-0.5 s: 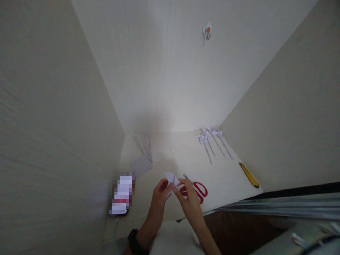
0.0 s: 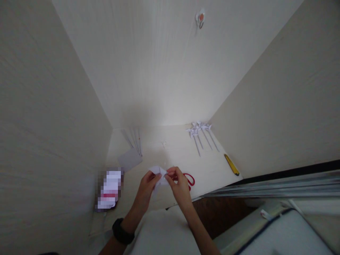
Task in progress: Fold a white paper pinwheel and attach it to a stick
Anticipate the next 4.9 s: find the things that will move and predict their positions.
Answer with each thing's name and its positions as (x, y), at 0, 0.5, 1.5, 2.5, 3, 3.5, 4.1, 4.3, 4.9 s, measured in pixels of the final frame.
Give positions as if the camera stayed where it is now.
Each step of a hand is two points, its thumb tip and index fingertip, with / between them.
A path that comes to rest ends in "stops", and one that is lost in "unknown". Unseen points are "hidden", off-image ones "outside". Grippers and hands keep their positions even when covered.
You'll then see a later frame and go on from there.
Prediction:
white paper pinwheel: (161, 176) (162, 174) (168, 178) (173, 181) (171, 183) (170, 179) (170, 180) (171, 181) (173, 185)
left hand: (163, 173)/(162, 172) (162, 172)/(159, 168) (161, 174)/(164, 172) (165, 183)/(166, 180) (164, 183)/(165, 183) (160, 180)/(160, 181) (161, 184)/(159, 184) stops
right hand: (167, 175)/(168, 173) (169, 172)/(169, 173) (170, 176)/(169, 174) (173, 180)/(171, 179) unknown

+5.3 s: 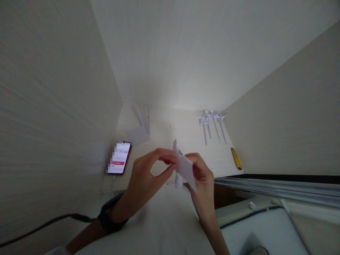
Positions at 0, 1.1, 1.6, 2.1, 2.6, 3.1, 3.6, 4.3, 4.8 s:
white paper pinwheel: (182, 166) (185, 159) (189, 161) (193, 163) (200, 170) (203, 169) (208, 166) (210, 166) (212, 168)
white paper stick: (149, 120) (149, 120) (151, 116) (160, 134) (168, 137) (177, 145) (188, 161) (191, 161) (197, 168)
left hand: (173, 164)/(176, 161) (148, 118)/(149, 115) (154, 122)/(151, 119) (163, 141)/(165, 142) (172, 157)/(173, 160) (172, 157)/(178, 158) (176, 165)/(178, 170) (177, 167)/(175, 176) (180, 170)/(179, 174)
right hand: (182, 166)/(182, 168) (184, 158)/(185, 158) unknown

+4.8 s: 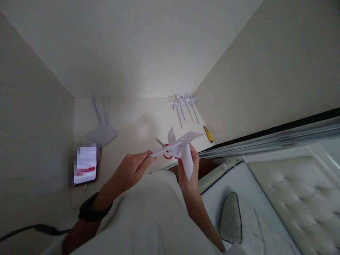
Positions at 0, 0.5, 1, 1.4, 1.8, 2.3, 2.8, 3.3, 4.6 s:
white paper pinwheel: (182, 147) (186, 150) (187, 150) (185, 148) (185, 150) (183, 149) (183, 153) (178, 149) (172, 102)
white paper stick: (165, 150) (168, 155) (167, 155) (166, 153) (164, 154) (164, 155) (164, 158) (164, 166) (176, 113)
left hand: (153, 157)/(154, 162) (152, 162)/(153, 165) (152, 161)/(154, 162) (150, 159)/(153, 162) (146, 161)/(150, 159) (145, 161)/(149, 160) (150, 165)/(152, 170) (158, 167)/(156, 184) (163, 171)/(165, 169)
right hand: (178, 151)/(180, 152) (181, 153)/(182, 149) (183, 151)/(182, 149) (181, 154)/(180, 155) (179, 152)/(182, 149) (179, 154)/(184, 157) (181, 152)/(189, 155) (178, 149)/(191, 133) (176, 111)/(177, 111)

